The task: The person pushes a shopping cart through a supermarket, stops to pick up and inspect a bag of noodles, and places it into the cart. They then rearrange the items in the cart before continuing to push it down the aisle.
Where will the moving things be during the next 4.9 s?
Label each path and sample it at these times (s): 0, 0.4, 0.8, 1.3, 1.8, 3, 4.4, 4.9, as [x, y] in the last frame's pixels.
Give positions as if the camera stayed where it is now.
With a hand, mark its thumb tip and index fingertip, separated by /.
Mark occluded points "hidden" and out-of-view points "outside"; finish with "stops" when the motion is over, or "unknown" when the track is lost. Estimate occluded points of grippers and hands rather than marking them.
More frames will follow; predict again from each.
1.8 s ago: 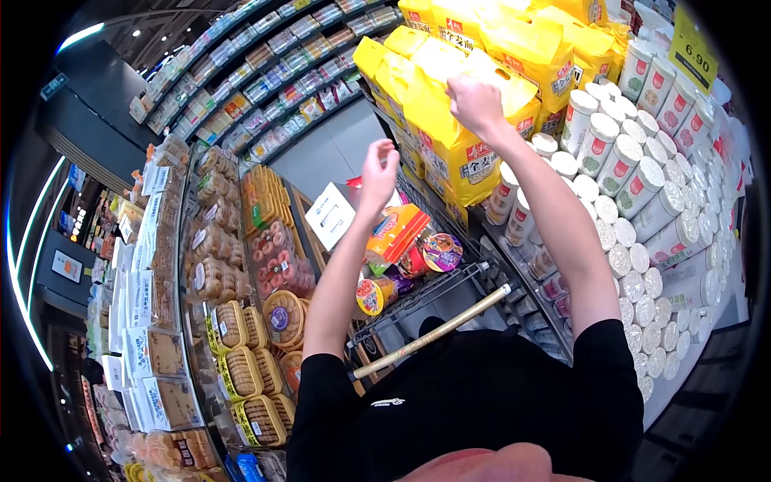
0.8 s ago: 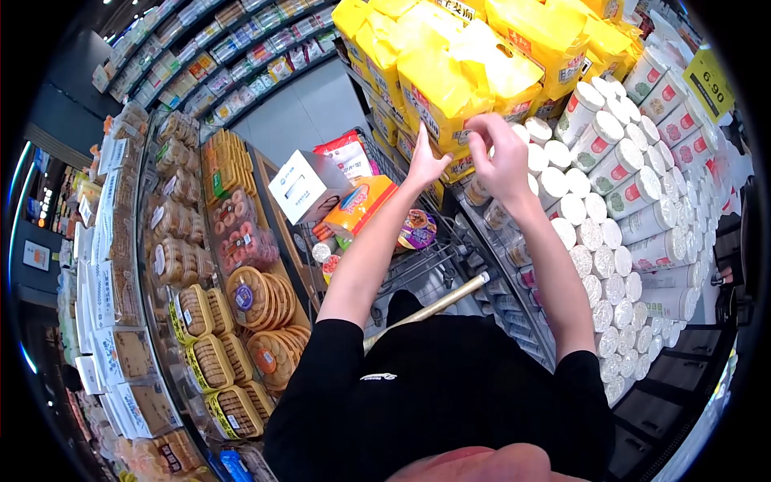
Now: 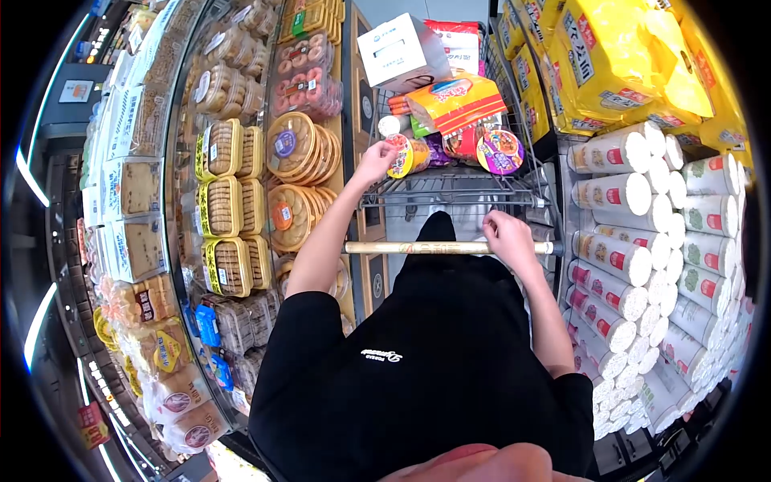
white cylindrical pack of dried noodles: [390, 125] [390, 125] [390, 125] hidden hidden [579, 343] [621, 462] [627, 445]
yellow instant noodle cup: [405, 155] [403, 153] [401, 155] [401, 166] [404, 157] [420, 177] stops
left hand: [395, 152]/[393, 150] [408, 164]/[397, 149] [431, 183]/[411, 155] [433, 182]/[416, 157] [423, 169]/[403, 150] [555, 278]/[572, 267] [571, 446]/[571, 441] [582, 447]/[581, 440]
right hand: [488, 227]/[490, 226] [447, 183]/[447, 182] [397, 127]/[395, 116] [386, 139]/[387, 117] [390, 127]/[386, 109] [569, 439]/[641, 410] [628, 454]/[624, 465] [628, 445]/[632, 450]

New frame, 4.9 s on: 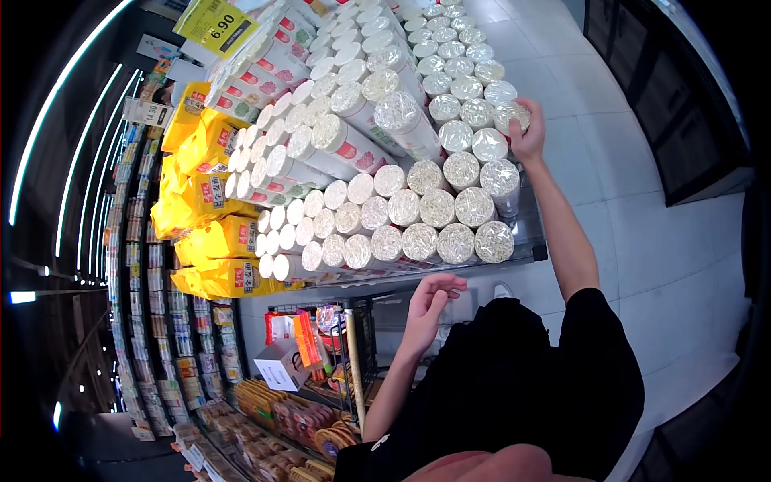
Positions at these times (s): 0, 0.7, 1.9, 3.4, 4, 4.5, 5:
shopping cart: [316, 352] [316, 352] [332, 357] [423, 369] [454, 378] [493, 382] [529, 379]
left hand: [441, 286]/[451, 276] [514, 241]/[510, 205] [355, 377]/[358, 382] [495, 396]/[481, 398] [543, 425]/[539, 429] [583, 434]/[572, 438] [609, 429]/[599, 432]
right hand: [508, 119]/[516, 101] [530, 129]/[517, 122] [530, 392]/[497, 393] [486, 342]/[476, 337] [547, 343]/[541, 342] [591, 349]/[591, 352] [629, 353]/[631, 357]

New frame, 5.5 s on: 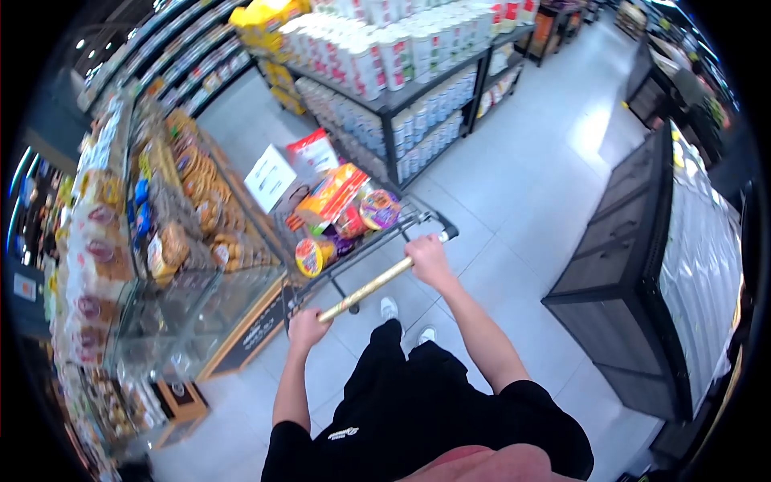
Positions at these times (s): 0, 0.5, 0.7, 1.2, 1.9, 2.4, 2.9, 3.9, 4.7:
shopping cart: [343, 229] [365, 270] [363, 293] [355, 350] [295, 300] [298, 299] [277, 322] [277, 326] [300, 299]
left hand: [331, 320]/[322, 319] [345, 371]/[335, 365] [337, 382]/[328, 374] [293, 390]/[289, 382] [231, 308]/[234, 297] [241, 299]/[243, 289] [226, 310]/[228, 299] [235, 297]/[232, 293] [260, 282]/[257, 280]
right hand: [414, 259]/[411, 258] [429, 307]/[436, 308] [434, 326]/[440, 328] [394, 401]/[396, 404] [307, 381]/[306, 385] [314, 373]/[316, 376] [291, 392]/[294, 394] [291, 390]/[296, 392] [314, 365]/[318, 368]

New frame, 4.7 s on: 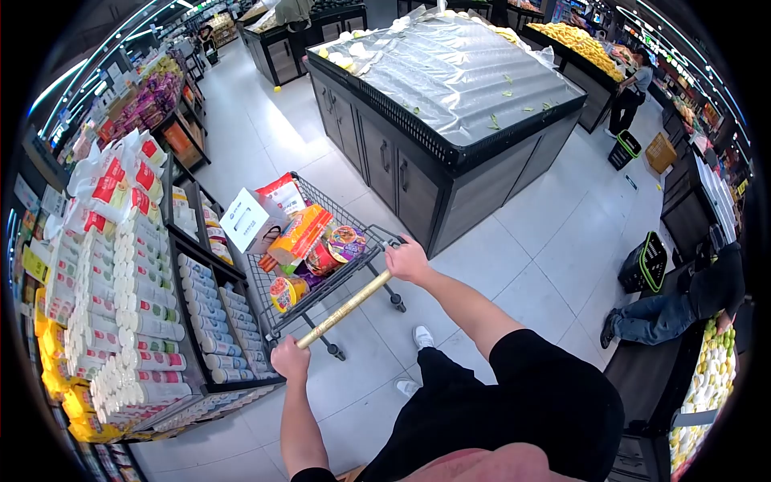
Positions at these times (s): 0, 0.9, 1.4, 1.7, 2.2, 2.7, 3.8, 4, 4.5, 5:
shopping cart: [311, 259] [292, 250] [277, 217] [267, 202] [260, 181] [250, 155] [229, 122] [225, 117] [226, 109] [220, 107]
left hand: [300, 345]/[296, 346] [271, 345]/[267, 344] [255, 306]/[251, 305] [249, 284]/[246, 284] [236, 253]/[233, 253] [223, 225]/[220, 223] [209, 166]/[207, 164] [208, 159]/[207, 158] [208, 148]/[207, 147] [212, 139]/[211, 138]
right hand: [388, 256]/[394, 259] [352, 258]/[364, 261] [338, 218]/[346, 223] [331, 201]/[341, 208] [316, 185]/[326, 191] [292, 161]/[298, 164] [262, 118]/[269, 123] [260, 114]/[267, 119] [254, 106]/[261, 110] [250, 100]/[256, 101]

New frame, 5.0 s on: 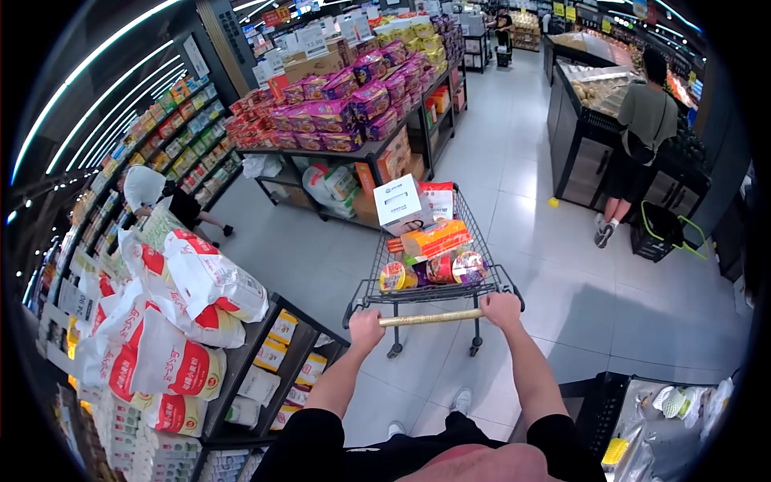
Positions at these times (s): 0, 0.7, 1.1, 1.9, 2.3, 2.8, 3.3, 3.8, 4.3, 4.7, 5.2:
shopping cart: [434, 259] [410, 259] [371, 250] [339, 221] [332, 206] [331, 201] [326, 205] [326, 218] [337, 237] [357, 254] [398, 303]
left hand: [379, 321]/[378, 320] [395, 339]/[391, 338] [386, 315]/[384, 313] [345, 277]/[342, 275] [334, 261]/[331, 259] [330, 254]/[327, 253] [328, 246]/[325, 244] [329, 251]/[325, 248] [334, 281]/[330, 279] [355, 321]/[351, 322] [387, 380]/[380, 381]
right hand: [483, 299]/[491, 304] [478, 274]/[485, 277] [454, 241]/[458, 243] [402, 210]/[406, 212] [382, 201]/[388, 204] [372, 195]/[378, 197] [368, 190]/[375, 192] [369, 190]/[380, 193] [390, 216]/[402, 218] [423, 250]/[437, 253] [481, 307]/[486, 310]

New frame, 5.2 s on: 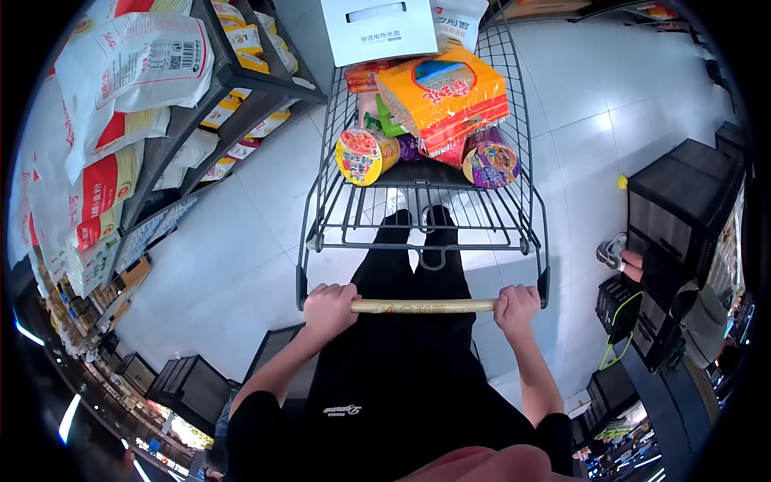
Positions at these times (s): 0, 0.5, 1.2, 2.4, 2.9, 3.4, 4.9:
shopping cart: [424, 163] [445, 172] [482, 102] outside outside outside hidden
left hand: [356, 296]/[348, 300] [377, 313]/[378, 309] [418, 256]/[413, 254] [387, 20]/[381, 15] outside outside unknown
right hand: [504, 293]/[504, 298] [516, 297]/[516, 302] [562, 219]/[564, 225] outside outside outside unknown

